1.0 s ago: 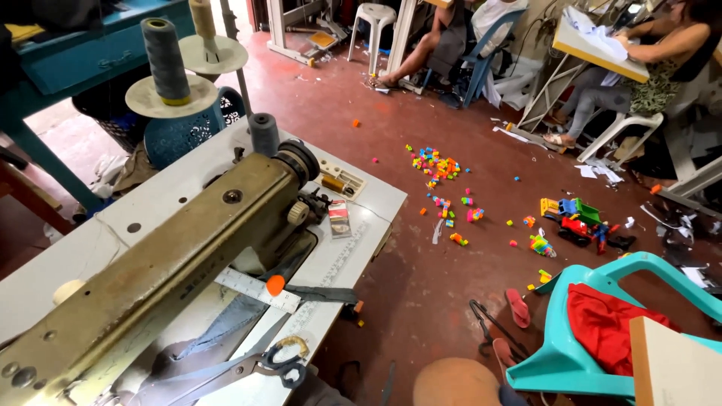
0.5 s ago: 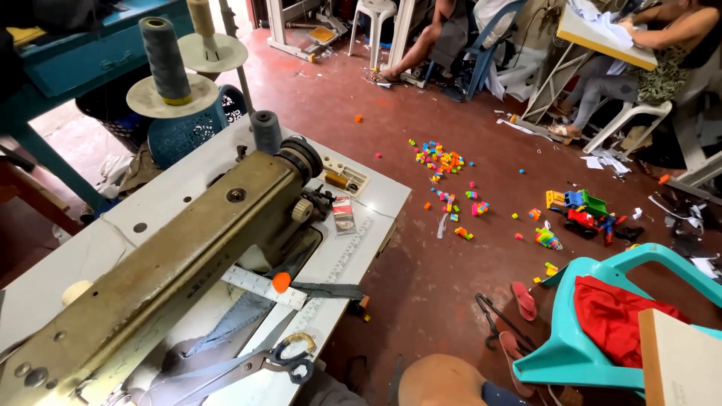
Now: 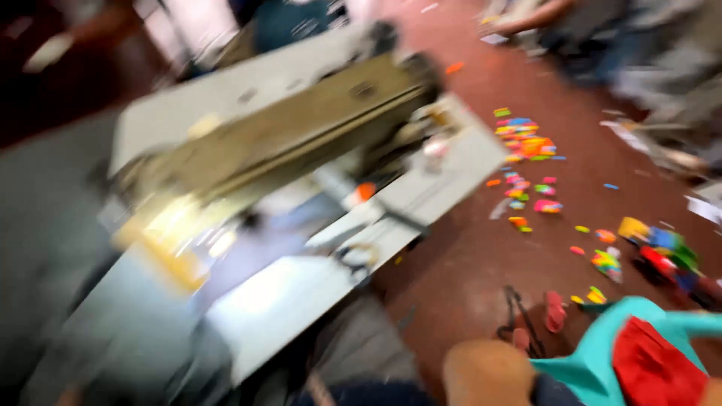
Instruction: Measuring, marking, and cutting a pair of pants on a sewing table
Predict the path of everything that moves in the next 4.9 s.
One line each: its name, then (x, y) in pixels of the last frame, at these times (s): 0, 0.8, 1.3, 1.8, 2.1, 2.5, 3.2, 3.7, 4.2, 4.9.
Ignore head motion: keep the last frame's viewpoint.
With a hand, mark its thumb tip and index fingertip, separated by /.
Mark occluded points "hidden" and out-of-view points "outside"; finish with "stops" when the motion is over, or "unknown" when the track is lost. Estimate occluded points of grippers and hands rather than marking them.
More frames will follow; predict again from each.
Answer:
gray pants: (85, 276) outside outside outside outside outside outside outside outside outside
metal tailor scissors: (333, 249) (333, 249) (333, 249) (320, 275) (314, 279) (323, 293) (245, 365) (241, 374) (236, 381) (228, 388)
left hand: (121, 337)/(130, 320) outside outside outside outside outside outside outside outside outside

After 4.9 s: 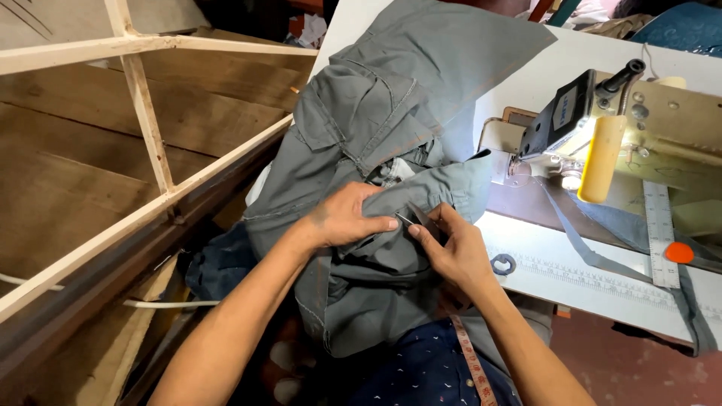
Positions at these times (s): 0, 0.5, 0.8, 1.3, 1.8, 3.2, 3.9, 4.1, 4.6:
left hand: (399, 228)/(398, 216) (408, 222)/(399, 206) (404, 223)/(400, 214) (404, 225)/(396, 214) (402, 228)/(391, 218) (398, 230)/(387, 217) (399, 232)/(389, 223) stops

